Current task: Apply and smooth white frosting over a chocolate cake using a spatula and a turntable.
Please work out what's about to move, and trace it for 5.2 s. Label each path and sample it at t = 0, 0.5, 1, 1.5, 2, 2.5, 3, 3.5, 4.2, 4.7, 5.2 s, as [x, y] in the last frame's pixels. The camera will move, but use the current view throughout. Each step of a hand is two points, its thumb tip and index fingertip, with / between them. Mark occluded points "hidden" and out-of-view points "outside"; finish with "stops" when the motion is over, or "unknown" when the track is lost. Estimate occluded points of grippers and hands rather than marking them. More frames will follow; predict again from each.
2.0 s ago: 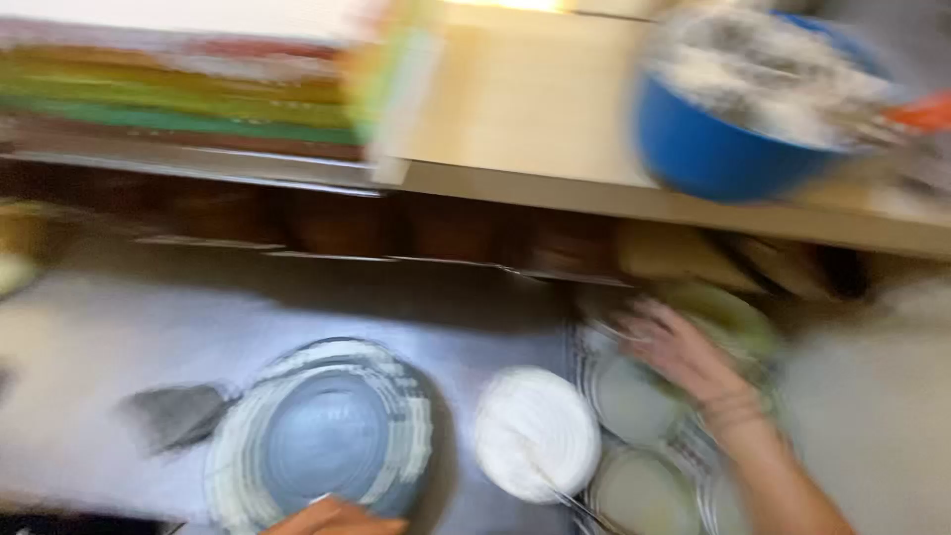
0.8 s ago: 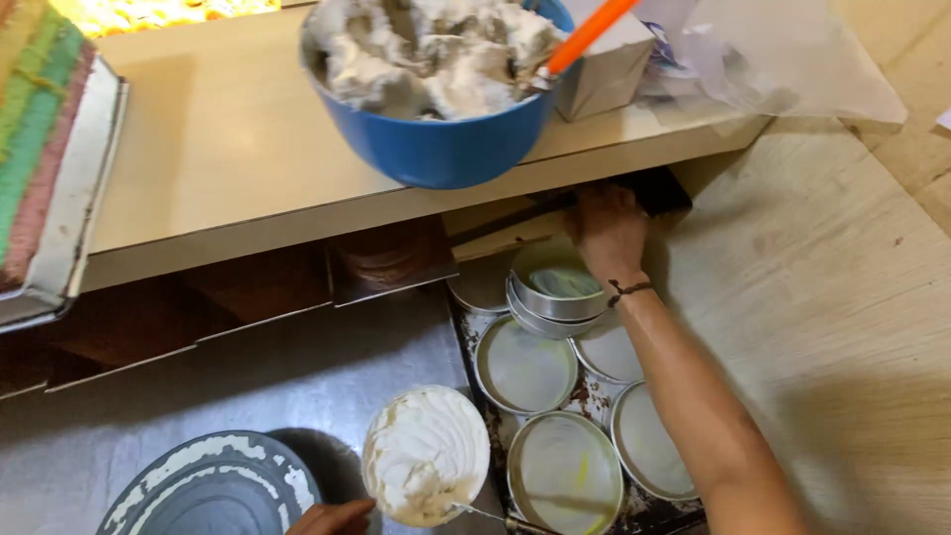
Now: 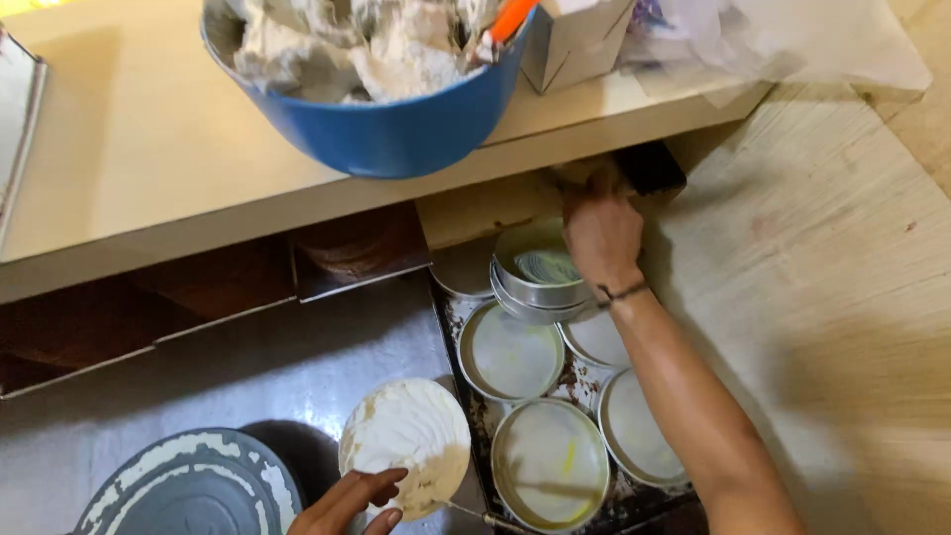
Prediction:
chocolate cake on square foil board: [357, 250] [357, 250] [403, 277] [453, 395] outside [253, 504] [214, 495] outside outside outside outside
worn grey-blue turntable: [190, 498] [190, 498] [190, 498] [190, 498] [190, 498] [190, 498] [190, 498] outside outside outside outside
wooden-handled offset spatula: [487, 519] [487, 519] [487, 519] [487, 519] [487, 519] [487, 519] [487, 519] [487, 519] [487, 519] outside outside
black-handled straight palette knife: [559, 220] [611, 234] stops
left hand: [397, 513]/[401, 476] [349, 445]/[349, 396] [351, 310]/[347, 304] [357, 514]/[367, 429] outside outside outside outside outside outside outside
right hand: [579, 222]/[590, 222] [462, 260]/[459, 268] [482, 290]/[489, 283] [587, 426]/[554, 364] outside outside/[339, 502] outside/[290, 494] outside outside outside outside

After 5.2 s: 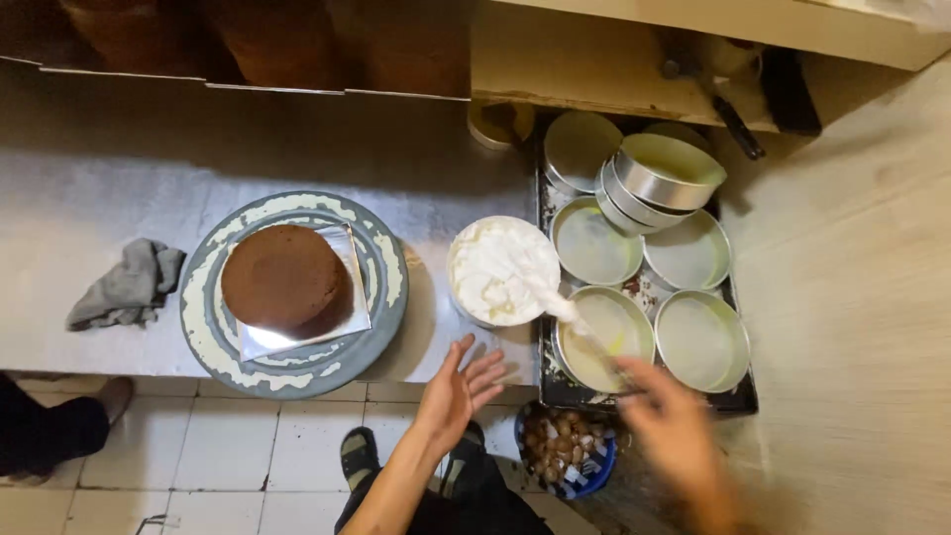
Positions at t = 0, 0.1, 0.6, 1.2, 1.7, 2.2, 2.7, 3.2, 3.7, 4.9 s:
wooden-handled offset spatula: [587, 334] [552, 337] [541, 362] [497, 312] [580, 382] [556, 278] [536, 346] [436, 270] [488, 240] [481, 283]
left hand: [453, 344]/[473, 335] [461, 358]/[484, 351] [426, 391]/[448, 389] [442, 409]/[463, 408] [456, 367]/[485, 368] [441, 321]/[459, 312] [435, 327]/[466, 304] [416, 360]/[462, 353] [438, 372]/[457, 359] [460, 384]/[450, 350]
right hand: [626, 403]/[614, 356] [565, 404]/[567, 361] [559, 464]/[556, 408] [501, 371]/[501, 363] [624, 469]/[617, 435] [608, 291]/[577, 284] [574, 379]/[565, 360] [487, 340]/[480, 309] [550, 316]/[543, 285] [525, 355]/[521, 322]

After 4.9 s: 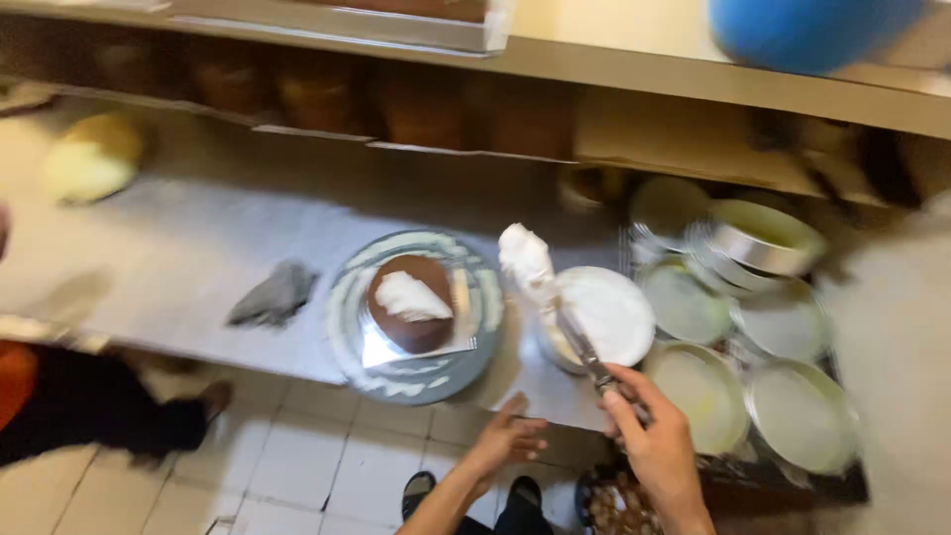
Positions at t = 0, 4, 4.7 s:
worn grey-blue turntable: [415, 317] [415, 317] [482, 348]
wooden-handled offset spatula: [569, 330] [779, 403] [779, 403]
black-handled straight palette knife: [814, 172] hidden [602, 364]
right hand: [608, 403]/[605, 372] outside [584, 414]/[595, 405]

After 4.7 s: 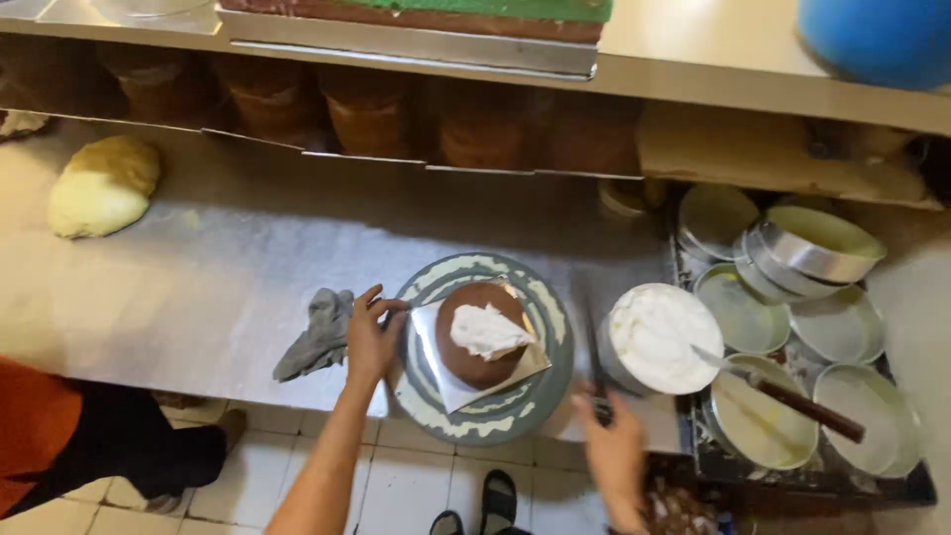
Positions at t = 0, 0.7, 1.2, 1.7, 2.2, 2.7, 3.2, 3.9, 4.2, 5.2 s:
chocolate cake on square foil board: [481, 334] [478, 341] [471, 336] [465, 328] [458, 325] [452, 319] [454, 325] [452, 327] [461, 323] [460, 318]
worn grey-blue turntable: [478, 349] [472, 366] [471, 358] [464, 348] [456, 348] [450, 339] [454, 346] [453, 346] [457, 344] [457, 338]
black-handled straight palette knife: [593, 357] [561, 325] [539, 366] [528, 364] [541, 359] [513, 359] [517, 368] [515, 364] [531, 362] [544, 339]
left hand: [402, 319]/[402, 309] [407, 319]/[405, 310] [399, 391]/[378, 365] [410, 406]/[387, 388] [387, 399]/[374, 391] [378, 403]/[376, 395] [404, 421]/[399, 408] [397, 423]/[389, 408] [384, 405]/[378, 390] [393, 406]/[380, 388]
right hand: [579, 406]/[588, 397] [550, 379]/[551, 372] [620, 419]/[580, 382] [592, 403]/[567, 371] [591, 405]/[573, 370] [586, 410]/[549, 381] [587, 425]/[562, 392] [583, 430]/[559, 392] [600, 417]/[562, 380] [598, 420]/[582, 378]

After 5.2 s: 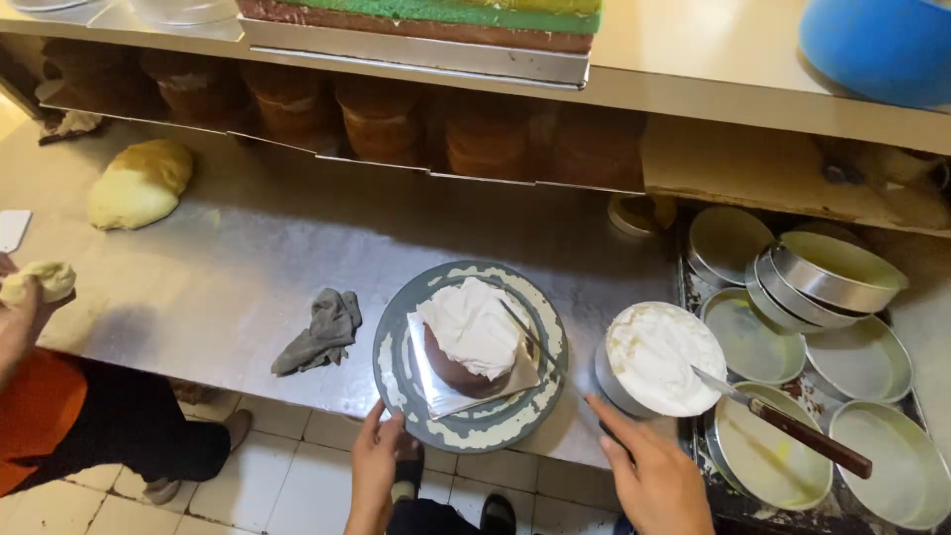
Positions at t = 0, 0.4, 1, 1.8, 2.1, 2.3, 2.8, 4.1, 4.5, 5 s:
black-handled straight palette knife: [553, 361] [529, 394] [516, 394] [538, 388] [566, 380] [544, 388] [536, 392] [526, 386] stops
left hand: [398, 421]/[388, 402] [388, 413]/[388, 399] [414, 435]/[420, 433] [399, 416]/[397, 411] [401, 416]/[401, 403] [419, 435]/[425, 431] [471, 468]/[477, 467] [409, 425]/[426, 435] [419, 436]/[433, 440] [476, 474]/[488, 478]
right hand: [605, 450]/[590, 404] [604, 453]/[567, 415] [594, 473]/[564, 430] [617, 470]/[579, 420] [615, 459]/[597, 414] [615, 471]/[587, 427] [597, 477]/[579, 435] [578, 481]/[563, 436] [577, 480]/[563, 433] [569, 482]/[557, 435]

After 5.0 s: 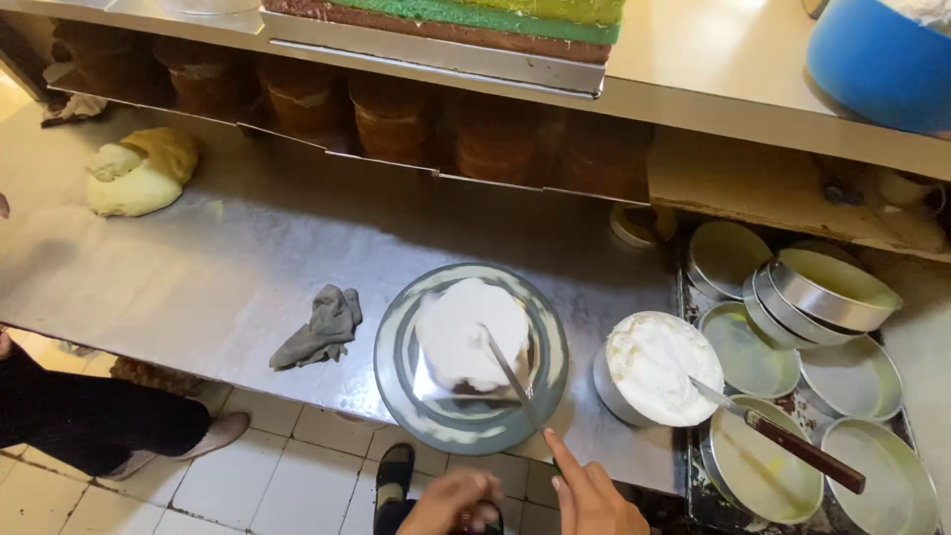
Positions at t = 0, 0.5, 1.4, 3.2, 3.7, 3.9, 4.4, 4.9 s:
black-handled straight palette knife: [517, 386] [518, 387] [494, 424] hidden hidden hidden [711, 388] [725, 447]
left hand: [471, 473]/[483, 477] [512, 519]/[518, 511] [438, 465]/[445, 431] [904, 287]/[909, 270] unknown
right hand: [564, 483]/[553, 436] [564, 482]/[552, 434] [553, 501]/[536, 457] unknown

